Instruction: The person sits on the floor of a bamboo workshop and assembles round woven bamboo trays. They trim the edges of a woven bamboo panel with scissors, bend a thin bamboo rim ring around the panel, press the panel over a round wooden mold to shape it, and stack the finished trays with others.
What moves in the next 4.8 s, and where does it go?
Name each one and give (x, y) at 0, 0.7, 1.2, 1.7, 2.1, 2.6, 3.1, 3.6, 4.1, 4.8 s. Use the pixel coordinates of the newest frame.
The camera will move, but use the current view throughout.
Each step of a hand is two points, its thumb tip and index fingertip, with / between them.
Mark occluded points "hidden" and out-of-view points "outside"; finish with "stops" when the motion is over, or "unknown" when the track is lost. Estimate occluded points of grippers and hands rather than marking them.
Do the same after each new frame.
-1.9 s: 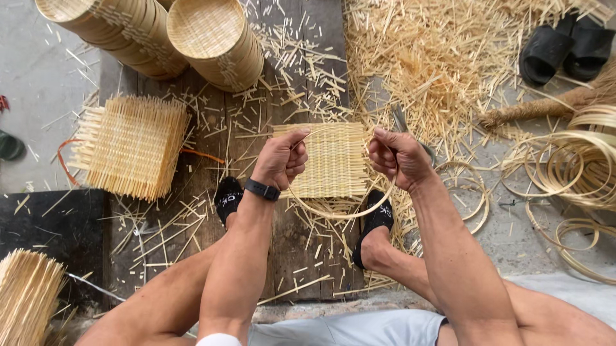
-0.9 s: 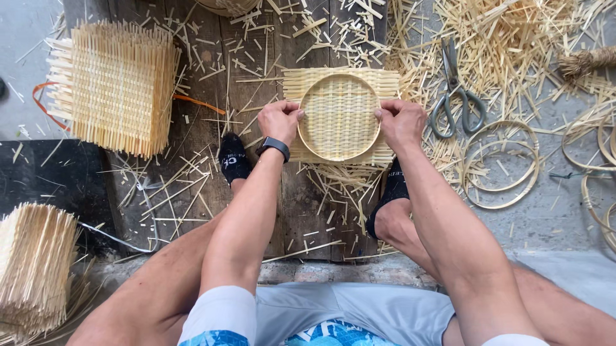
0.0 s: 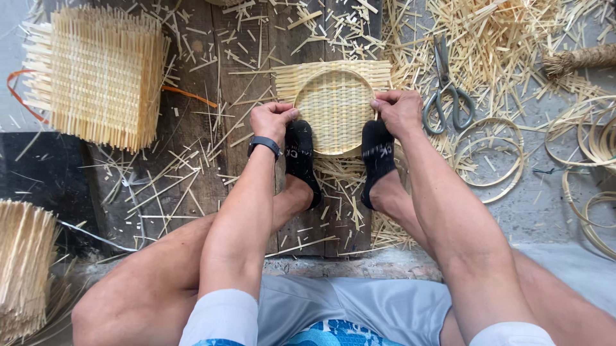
thin bamboo rim ring: (334, 111) (342, 116) (335, 124) (340, 91) (335, 114) (337, 116) stops
woven bamboo panel: (334, 110) (346, 109) (336, 122) (352, 91) (336, 113) (340, 116) (339, 120) hidden hidden hidden
round wooden mold: hidden hidden hidden (339, 78) (334, 113) (337, 116) (337, 118) stops
large metal scissors: (446, 88) (446, 88) (446, 88) (446, 88) (441, 87) (429, 153) (399, 134) (390, 114) (397, 116) (405, 109)
left hand: (296, 111)/(291, 105) (329, 78)/(331, 72) (326, 79)/(325, 86) (342, 111)/(333, 98) (341, 144)/(330, 122) (355, 132)/(343, 89) (356, 133)/(336, 94) (353, 145)/(353, 100) (357, 145)/(346, 96) (362, 142)/(341, 96)
right hand: (374, 103)/(377, 96) (313, 159)/(312, 119) (342, 80)/(338, 82) (496, 115)/(498, 123) (429, 122)/(452, 106) (411, 165)/(424, 164) (399, 143)/(414, 143) (403, 130)/(419, 125) (413, 123)/(422, 119) (408, 123)/(428, 115)

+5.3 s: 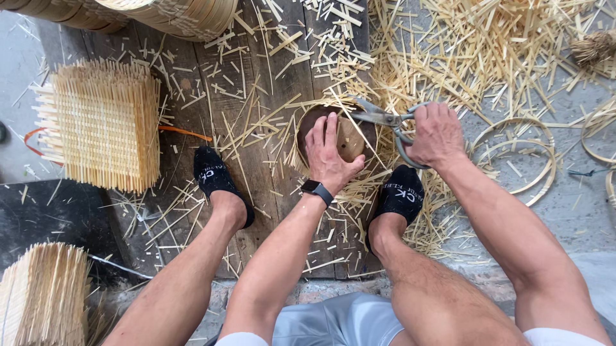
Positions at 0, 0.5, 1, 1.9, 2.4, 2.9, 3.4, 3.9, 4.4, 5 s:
thin bamboo rim ring: (336, 140) (333, 136) (332, 137) (342, 141) (342, 146) (342, 151) stops
round wooden mold: (337, 141) (334, 138) (333, 138) (342, 144) (342, 148) (344, 151) (344, 152) (342, 158) (343, 154) (340, 150)
large metal scissors: (396, 122) (396, 120) (403, 113) (390, 117) (396, 118) (397, 119) (407, 128) (448, 94) stops
left hand: (361, 157)/(331, 112) (351, 166)/(343, 117) (347, 171)/(354, 128) (342, 178)/(362, 135) (342, 178)/(363, 133) (332, 181)/(368, 146) (335, 182)/(369, 148) (343, 113)/(338, 111) (325, 108)/(319, 106) (307, 148)/(306, 146)
right hand: (411, 134)/(429, 123) (416, 124)/(426, 121) (412, 127)/(429, 118) (410, 126)/(428, 117) (420, 124)/(431, 119) (410, 134)/(431, 120) (426, 131)/(437, 133) (384, 145)/(389, 141) (376, 148)/(387, 142) (380, 150)/(378, 152)

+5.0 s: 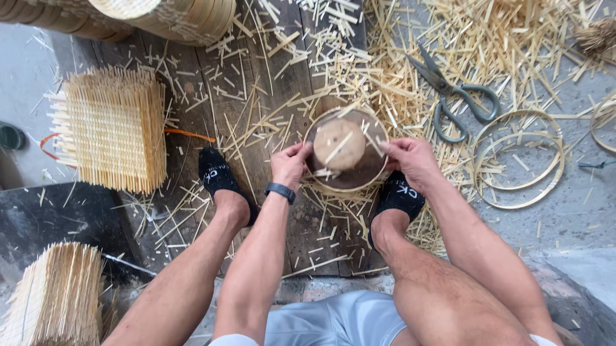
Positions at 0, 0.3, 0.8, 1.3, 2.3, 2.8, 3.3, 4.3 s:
thin bamboo rim ring: (346, 149) (347, 140) (337, 135) (313, 131) outside outside stops
woven bamboo panel: hidden hidden (334, 135) (313, 131) outside outside stops
round wooden mold: (343, 147) (344, 139) (353, 136) (430, 132) (408, 138) (354, 126) (365, 125) hidden
woven bamboo panel: (106, 132) (106, 132) (106, 132) (106, 132) (106, 132) (105, 122) (152, 129) (334, 127)
stack of woven bamboo panels: (112, 130) (112, 130) (112, 130) (112, 130) (112, 130) (112, 130) (159, 129) (150, 147)
left hand: (309, 146)/(309, 144) (328, 169)/(330, 165) (326, 149)/(317, 124) (320, 128)/(299, 112) outside (171, 139)/(124, 125) (183, 184)/(171, 164) (330, 179)/(340, 154)
right hand: (382, 147)/(380, 148) (376, 151)/(376, 157) (342, 155)/(372, 116) (456, 135)/(429, 127) (433, 139)/(416, 127) (385, 121)/(375, 117) (386, 132)/(383, 127) (374, 127)/(378, 116)

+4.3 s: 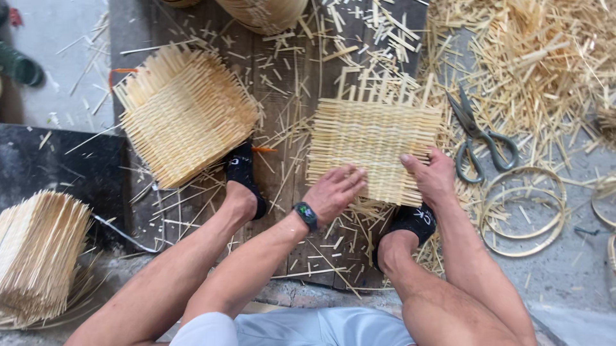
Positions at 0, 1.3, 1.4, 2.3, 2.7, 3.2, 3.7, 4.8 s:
thin bamboo rim ring: (523, 221) (553, 212) (569, 198) (404, 191) (395, 191) (368, 145) (365, 146) (374, 152)
left hand: (352, 196)/(367, 176) (349, 150)/(347, 143) (405, 151)/(407, 149) (353, 134)/(341, 161) (337, 133)/(334, 157) (328, 133)/(326, 128) (325, 138)/(321, 133) (372, 117)/(375, 108)
right hand: (403, 158)/(407, 149) (586, 232)/(596, 229) (580, 226)/(590, 216) (480, 142)/(488, 176) (484, 138)/(470, 165) (413, 148)/(418, 141) (407, 148)/(414, 141) (334, 190)/(345, 146)

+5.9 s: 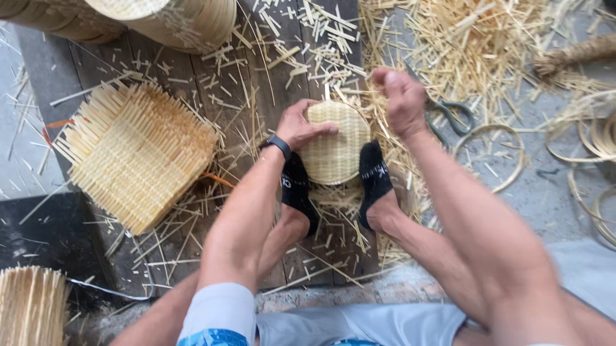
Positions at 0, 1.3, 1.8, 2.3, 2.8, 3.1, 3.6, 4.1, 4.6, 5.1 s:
round wooden mold: hidden (333, 142) (329, 142) (328, 140) (332, 146) (333, 148) (334, 148) (332, 148) (329, 149) (331, 154)
large metal scissors: (438, 108) (425, 151) (391, 135) (395, 132) (389, 124) (386, 125) (384, 122) (378, 124) (384, 126) (371, 128)
left hand: (332, 120)/(320, 102) (341, 169)/(353, 128) (371, 187)/(373, 177) (354, 159)/(325, 123) (344, 168)/(339, 126) (354, 169)/(336, 126) (348, 171)/(347, 127) (351, 171)/(341, 125) (352, 170)/(335, 123) (339, 182)/(351, 137)
right hand: (382, 75)/(371, 77) (410, 166)/(429, 162) (404, 142)/(416, 138) (408, 138)/(417, 133) (403, 134)/(417, 126) (401, 130)/(412, 125) (399, 131)/(409, 120) (398, 131)/(410, 124) (397, 133)/(408, 125) (391, 135)/(403, 125)

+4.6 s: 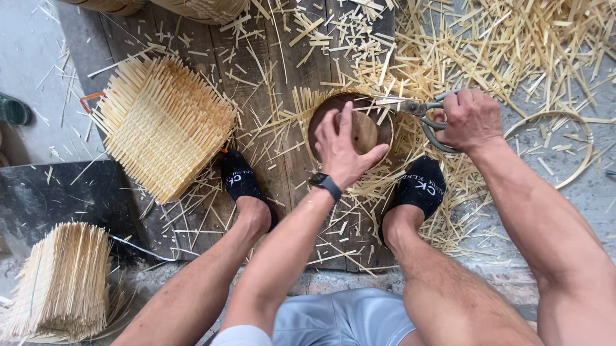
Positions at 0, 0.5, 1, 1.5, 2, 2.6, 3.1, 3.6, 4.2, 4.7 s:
round wooden mold: (351, 133) (354, 138) (355, 137) (354, 136) (354, 140) (349, 136) (342, 143) (358, 154) (358, 151) (357, 134)
large metal scissors: (420, 109) (404, 109) (415, 109) (411, 111) (411, 114) (480, 89) (497, 77) (465, 83) stops
thin bamboo rim ring: (351, 131) (354, 136) (355, 136) (354, 134) (355, 138) (349, 136) (342, 141) (361, 151) (359, 148) (358, 134)
clump of bamboo scraps: hidden hidden (419, 82) (419, 82) (419, 82) (419, 82) (475, 8) hidden hidden hidden
left hand: (378, 157)/(360, 103) (362, 169)/(378, 120) (371, 169)/(369, 115) (370, 173)/(376, 120) (350, 179)/(379, 144) (368, 151)/(364, 128) (333, 121)/(318, 104) (364, 106)/(355, 104) (321, 125)/(316, 128) (322, 146)/(326, 143)
right hand: (437, 116)/(450, 107) (429, 119)/(444, 107) (438, 113)/(452, 112) (433, 116)/(455, 106) (431, 122)/(450, 111) (461, 120)/(491, 119) (480, 98)/(493, 91) (400, 138)/(408, 130) (395, 152)/(401, 148) (397, 153)/(395, 152)

